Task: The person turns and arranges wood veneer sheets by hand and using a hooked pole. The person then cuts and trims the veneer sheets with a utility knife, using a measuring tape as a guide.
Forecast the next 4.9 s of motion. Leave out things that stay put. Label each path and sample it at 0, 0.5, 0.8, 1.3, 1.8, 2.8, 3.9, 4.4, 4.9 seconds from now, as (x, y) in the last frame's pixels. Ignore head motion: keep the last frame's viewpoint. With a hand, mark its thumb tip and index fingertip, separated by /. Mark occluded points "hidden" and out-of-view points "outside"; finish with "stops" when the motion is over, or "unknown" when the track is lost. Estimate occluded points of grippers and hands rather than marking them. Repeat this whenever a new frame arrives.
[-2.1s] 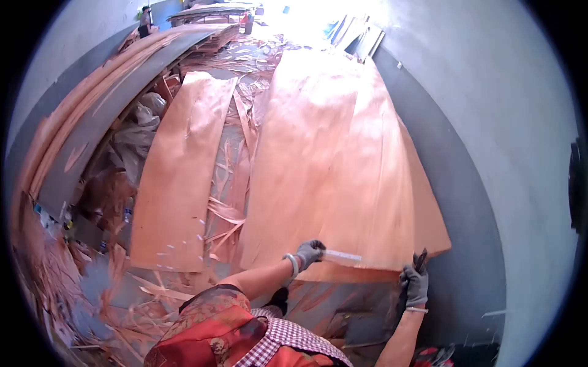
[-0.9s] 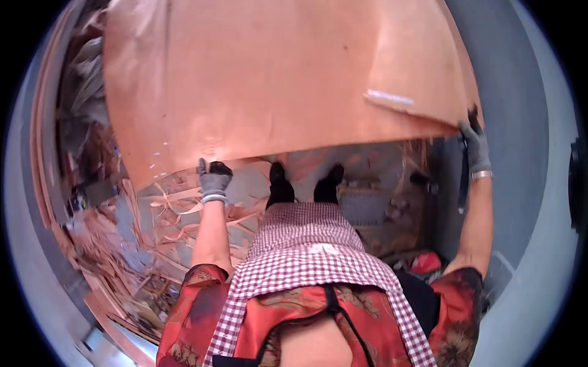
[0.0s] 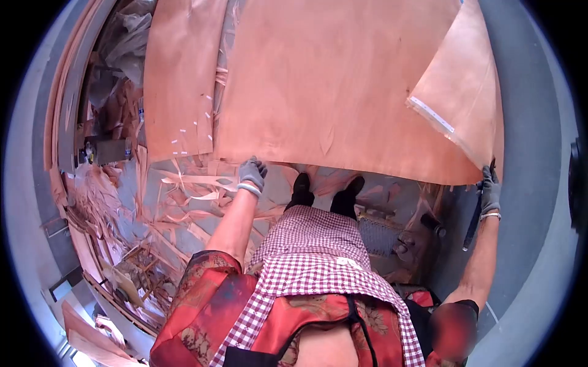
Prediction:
large veneer sheet with white tape strip: (358, 78) (336, 78) (332, 80) (331, 79) (333, 79) (334, 75) (343, 9) (330, 16) (341, 14)
long blue hooked pole: (473, 223) (468, 230) (465, 231) (466, 230) (464, 231) (462, 231) hidden hidden hidden
utility knife: (492, 168) (492, 173) (490, 175) (490, 173) (490, 174) (489, 172) (504, 184) (482, 212) (499, 169)
small leaf-shaped veneer patch: (326, 139) (302, 130) (290, 133) (297, 125) (293, 121) (294, 102) (267, 125) (267, 125) hidden
left hand: (256, 156)/(256, 157) (300, 132)/(290, 122) (280, 124)/(275, 123) (294, 122)/(288, 120) (287, 117)/(285, 115) (295, 111)/(288, 109) (228, 149)/(229, 147) (217, 156)/(214, 160) (242, 138)/(241, 139)
right hand: (485, 165)/(484, 165) (484, 170)/(482, 168) (481, 174)/(483, 169) (482, 174)/(485, 167) (481, 174)/(484, 169) (481, 172)/(479, 167) (495, 180)/(494, 181) (479, 205)/(483, 202) (491, 162)/(490, 163)

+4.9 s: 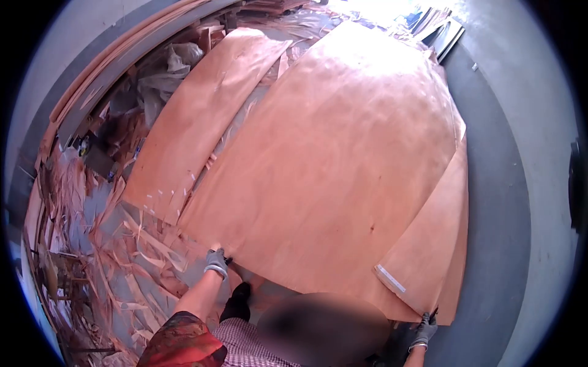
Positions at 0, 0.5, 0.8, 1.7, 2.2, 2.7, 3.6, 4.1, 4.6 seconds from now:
large veneer sheet with white tape strip: (340, 170) (313, 197) (331, 246) (188, 79) stops
long blue hooked pole: hidden (402, 350) (404, 356) (426, 337) (458, 270) (363, 249) (74, 125) (47, 159) (48, 155)
utility knife: (434, 315) (429, 312) (432, 321) (416, 365) (420, 366) hidden hidden hidden (74, 199)
left hand: (220, 246)/(219, 245) (209, 237)/(211, 241) (208, 240)/(208, 245) (238, 276)/(229, 279) (220, 290)/(220, 295) (169, 325)/(171, 323) (159, 345)/(163, 344) (155, 361)/(159, 360) (161, 345)/(162, 342)
right hand: (428, 310)/(427, 310) (421, 311)/(427, 306) (421, 317)/(423, 316) (408, 361)/(408, 362) (413, 360)/(414, 359) (255, 285)/(264, 278) (93, 182)/(97, 184) (68, 204)/(72, 208) (75, 205)/(76, 215)

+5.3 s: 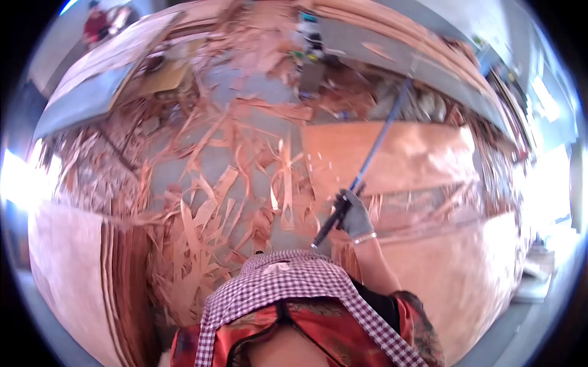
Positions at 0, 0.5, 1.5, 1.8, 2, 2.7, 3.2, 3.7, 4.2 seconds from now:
long blue hooked pole: (381, 138) (391, 138) (438, 106) (439, 100) (431, 111) (431, 120) (411, 115) (400, 115) (395, 128)
utility knife: (359, 190) (374, 204) (409, 175) (407, 173) (400, 158) (374, 158) (344, 139) (334, 117) (326, 134)
left hand: (224, 291)/(226, 293) (211, 264)/(212, 267) (260, 159)/(258, 162) (270, 145)/(268, 147) (259, 148)/(258, 150) (291, 78)/(290, 80) (358, 44)/(355, 41) (371, 49)/(369, 44) (299, 79)/(304, 81)
right hand: (347, 192)/(343, 192) (364, 202)/(358, 201) (400, 168)/(399, 171) (396, 166)/(393, 173) (390, 153)/(387, 157) (366, 152)/(364, 155) (339, 135)/(337, 136) (327, 113)/(325, 114) (322, 130)/(318, 131)

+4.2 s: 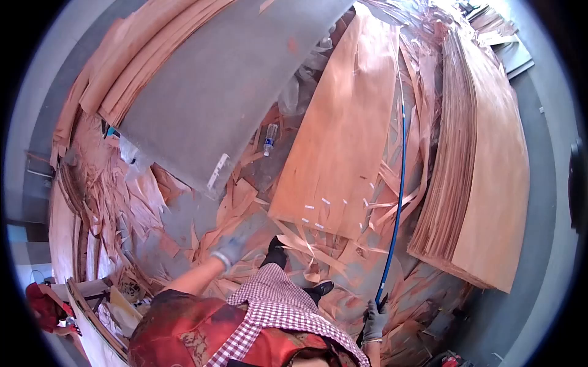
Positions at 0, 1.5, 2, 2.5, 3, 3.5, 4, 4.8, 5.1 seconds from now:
large veneer sheet with leaf-shaped patches: (340, 133) (327, 186) (333, 178) (332, 178) (327, 177) (355, 155) (369, 156) (366, 144) (363, 148)
long blue hooked pole: (402, 174) (364, 216) (352, 217) (331, 223) (326, 222) (362, 208) (371, 218) (378, 261) (385, 264)
utility knife: (383, 302) (349, 297) hidden hidden hidden hidden hidden (378, 284) (390, 266)
left hand: (240, 249)/(243, 239) (311, 211)/(311, 200) (347, 235)/(348, 227) (371, 224)/(374, 223) (354, 226)/(355, 226) (386, 234)/(388, 236) (417, 229)/(419, 231) (352, 219)/(362, 222) (344, 231)/(355, 233)
right hand: (373, 300)/(372, 306) (340, 293)/(338, 295) (342, 307)/(342, 311) (329, 309)/(332, 311) (323, 309)/(326, 308) (339, 320)/(340, 319) (343, 323)/(342, 327) (369, 285)/(368, 289) (381, 268)/(379, 272)

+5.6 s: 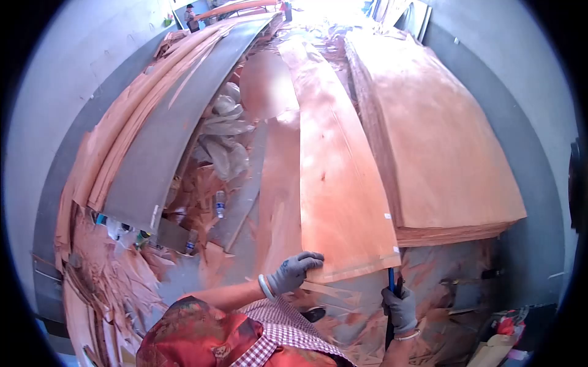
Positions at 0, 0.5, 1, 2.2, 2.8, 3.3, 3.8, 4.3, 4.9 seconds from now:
large veneer sheet with leaf-shaped patches: (335, 170) (425, 151) (458, 148) (461, 151) (475, 149) (476, 190) (467, 164) (464, 157) (459, 155)
long blue hooked pole: (391, 280) (485, 275) (518, 264) (515, 227) (522, 228) (526, 230) hidden hidden hidden
utility knife: (400, 284) (499, 275) (533, 228) (516, 202) (536, 198) (526, 202) (527, 199) (534, 201) (529, 206)
left hand: (306, 269)/(320, 264) (436, 260)/(446, 249) (486, 217)/(494, 211) (425, 208)/(420, 207) (479, 197)/(476, 195) (449, 225)/(450, 230) (445, 233)/(448, 230) (431, 234)/(424, 234) (446, 219)/(440, 220)
right hand: (385, 290)/(385, 294) (486, 276)/(486, 280) (525, 230)/(524, 232) (515, 202)/(513, 202) (534, 200)/(533, 197) (526, 202)/(524, 203) (525, 199)/(523, 197) (530, 205)/(529, 203) (525, 208)/(526, 203)

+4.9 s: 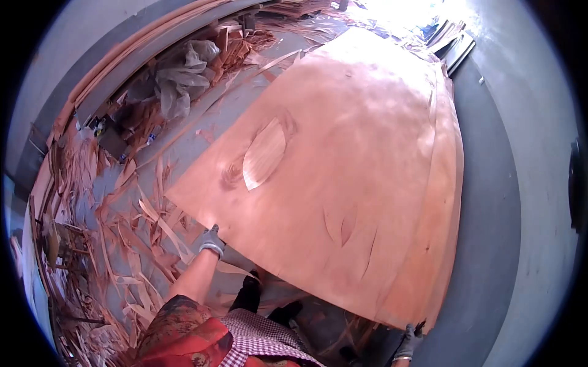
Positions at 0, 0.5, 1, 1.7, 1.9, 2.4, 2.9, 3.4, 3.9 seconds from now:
large veneer sheet with leaf-shaped patches: (335, 179) (342, 186) (330, 200) (315, 242) (320, 243) (326, 232) (353, 234) stops
long blue hooked pole: hidden hidden (408, 352) (391, 359) (387, 361) (400, 343) (439, 305) (415, 283) (414, 274)
utility knife: (420, 328) (428, 313) (425, 312) (417, 318) (414, 321) (404, 338) outside (384, 345) (378, 284)
left hand: (215, 225)/(214, 223) (230, 225)/(232, 223) (228, 230)/(229, 234) (221, 228)/(221, 231) (220, 227)/(221, 230) (225, 229)/(222, 232) (289, 264)/(285, 261) (311, 274)/(308, 273) (338, 255)/(334, 257)
right hand: (410, 326)/(420, 321) (414, 314)/(426, 308) (417, 309)/(428, 304) (408, 316)/(412, 315) (405, 318)/(410, 317) (395, 338)/(402, 336) outside (383, 344)/(386, 343) (371, 282)/(370, 281)

